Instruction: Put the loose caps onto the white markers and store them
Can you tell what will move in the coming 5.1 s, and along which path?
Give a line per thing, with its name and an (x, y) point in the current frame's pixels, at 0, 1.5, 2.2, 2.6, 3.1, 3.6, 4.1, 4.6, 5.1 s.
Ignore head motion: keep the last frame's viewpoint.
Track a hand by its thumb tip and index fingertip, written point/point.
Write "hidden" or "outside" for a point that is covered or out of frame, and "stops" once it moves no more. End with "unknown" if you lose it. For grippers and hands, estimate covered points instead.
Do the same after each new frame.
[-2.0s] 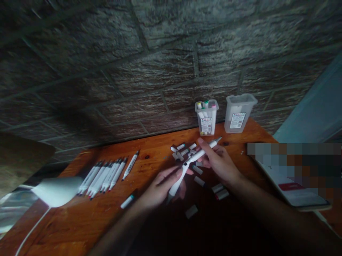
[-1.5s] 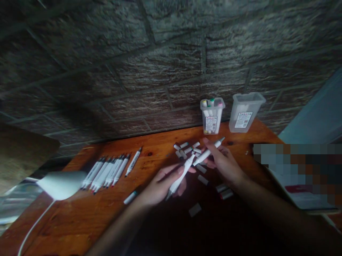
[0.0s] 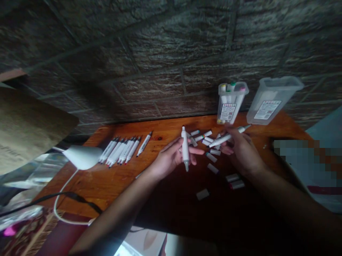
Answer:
white dual-tip marker: (185, 149) (218, 139) (217, 141) (222, 137) stops
white dual-tip marker: (229, 137) (238, 138) (235, 140) (240, 138) stops
white marker cap: hidden hidden hidden (166, 150) (149, 162) stops
left hand: (185, 140)/(193, 144) (199, 138)/(200, 137) (203, 146)/(204, 144) (203, 145)/(206, 142) stops
right hand: (224, 125)/(223, 138) (229, 121)/(224, 128) (224, 124)/(221, 130) (230, 120)/(228, 127) stops

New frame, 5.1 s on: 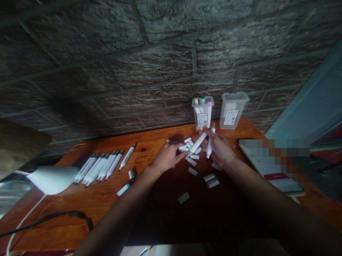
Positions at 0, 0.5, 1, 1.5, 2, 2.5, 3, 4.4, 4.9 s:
white dual-tip marker: (197, 144) (197, 144) (197, 144) (198, 143) (198, 143) (198, 143) (200, 142) (202, 139) (203, 140)
right hand: (201, 126)/(200, 134) (201, 126)/(201, 133) (202, 125)/(201, 134) (201, 125)/(200, 133) (202, 126)/(200, 133) (202, 127)/(201, 134) (205, 125)/(203, 132) (207, 126)/(209, 133) (209, 126)/(208, 133)

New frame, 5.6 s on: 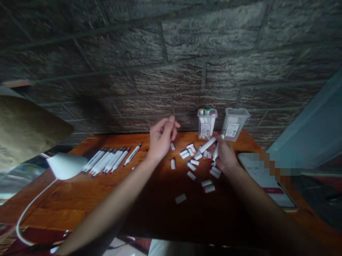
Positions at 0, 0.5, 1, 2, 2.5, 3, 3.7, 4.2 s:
white dual-tip marker: (206, 146) (190, 158) (192, 157) (192, 159) (192, 159) (191, 161) (191, 164) (191, 167)
white dual-tip marker: (217, 149) (205, 156) (206, 155) (205, 156) (205, 156) (204, 157) (202, 158) (199, 161)
left hand: (177, 119)/(181, 129) (172, 152)/(173, 159) (174, 155)/(175, 161) (179, 162)/(176, 168) (181, 164)/(179, 170) (183, 167)/(180, 172) (187, 172)/(183, 177) (189, 177)/(183, 181)
right hand: (212, 134)/(212, 141) (196, 141)/(196, 149) (198, 141)/(197, 148) (197, 142)/(195, 149) (197, 141)/(194, 149) (196, 142)/(194, 150) (192, 146)/(190, 153) (187, 150)/(186, 158)

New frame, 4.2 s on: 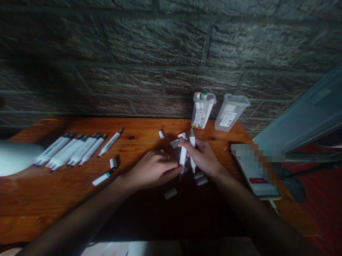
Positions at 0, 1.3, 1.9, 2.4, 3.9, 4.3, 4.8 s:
white dual-tip marker: (183, 158) (181, 168) (181, 169) (181, 169) (182, 169) (183, 171) (184, 171)
white dual-tip marker: (192, 151) (186, 153) stops
left hand: (181, 169)/(173, 172) (181, 179)/(180, 176) (180, 180)/(182, 177) (181, 178)/(182, 177) (180, 178)/(182, 177) (181, 179)/(186, 177) (180, 177)/(185, 175)
right hand: (180, 139)/(178, 147) (174, 149)/(181, 160) (173, 151)/(182, 162) stops

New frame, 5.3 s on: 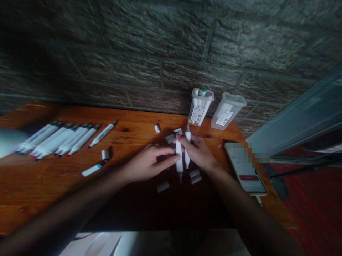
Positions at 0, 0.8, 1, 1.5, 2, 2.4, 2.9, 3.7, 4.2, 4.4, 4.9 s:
white dual-tip marker: (179, 157) (174, 149) (168, 151) (172, 158) (174, 169) (173, 167) (173, 166) (172, 164) (175, 163) (173, 163) (172, 160)
white dual-tip marker: (188, 147) (197, 138) (199, 142) (202, 135) (199, 130) (197, 132) (196, 132) (199, 132) (205, 132) stops
left hand: (178, 160)/(179, 162) (177, 146)/(175, 154) (174, 141)/(170, 151) (179, 155)/(181, 156) (181, 161)/(180, 165) (181, 159)/(180, 163) (181, 159)/(182, 162) (181, 155)/(182, 156) (180, 156)/(182, 155) (179, 153)/(182, 152) (179, 152)/(181, 150)
right hand: (176, 134)/(173, 142) (190, 124)/(185, 134) (196, 121)/(192, 134) (207, 117)/(195, 129) (194, 120)/(195, 128) (191, 123)/(190, 127) (186, 125)/(186, 131) (197, 119)/(195, 128) (202, 117)/(196, 128) stops

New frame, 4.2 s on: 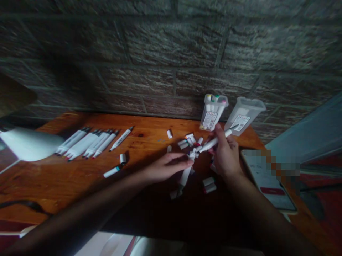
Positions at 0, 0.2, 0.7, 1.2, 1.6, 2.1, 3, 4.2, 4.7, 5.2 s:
white dual-tip marker: (186, 171) (185, 171) (184, 167) (183, 167) (183, 167) (183, 167) (186, 174) (186, 172) (187, 181) (188, 182)
white dual-tip marker: (217, 140) (215, 142) (215, 141) (213, 144) (211, 144) (211, 144) (212, 143) (212, 143) (198, 153) (198, 152)
left hand: (192, 164)/(193, 163) (191, 161)/(194, 159) (191, 161)/(193, 158) (190, 158)/(192, 161) (189, 158)/(193, 158) (189, 158)/(191, 162) (193, 170)/(193, 171) (192, 169)/(192, 171) (191, 173)/(190, 176) (193, 174)/(191, 178)
right hand: (214, 125)/(208, 136) (214, 126)/(209, 136) (214, 127)/(208, 138) (212, 127)/(206, 139) (208, 130)/(204, 141) (208, 129)/(204, 141) (208, 128)/(204, 142) (208, 129)/(204, 141) (189, 141)/(190, 152) (188, 143)/(187, 152)

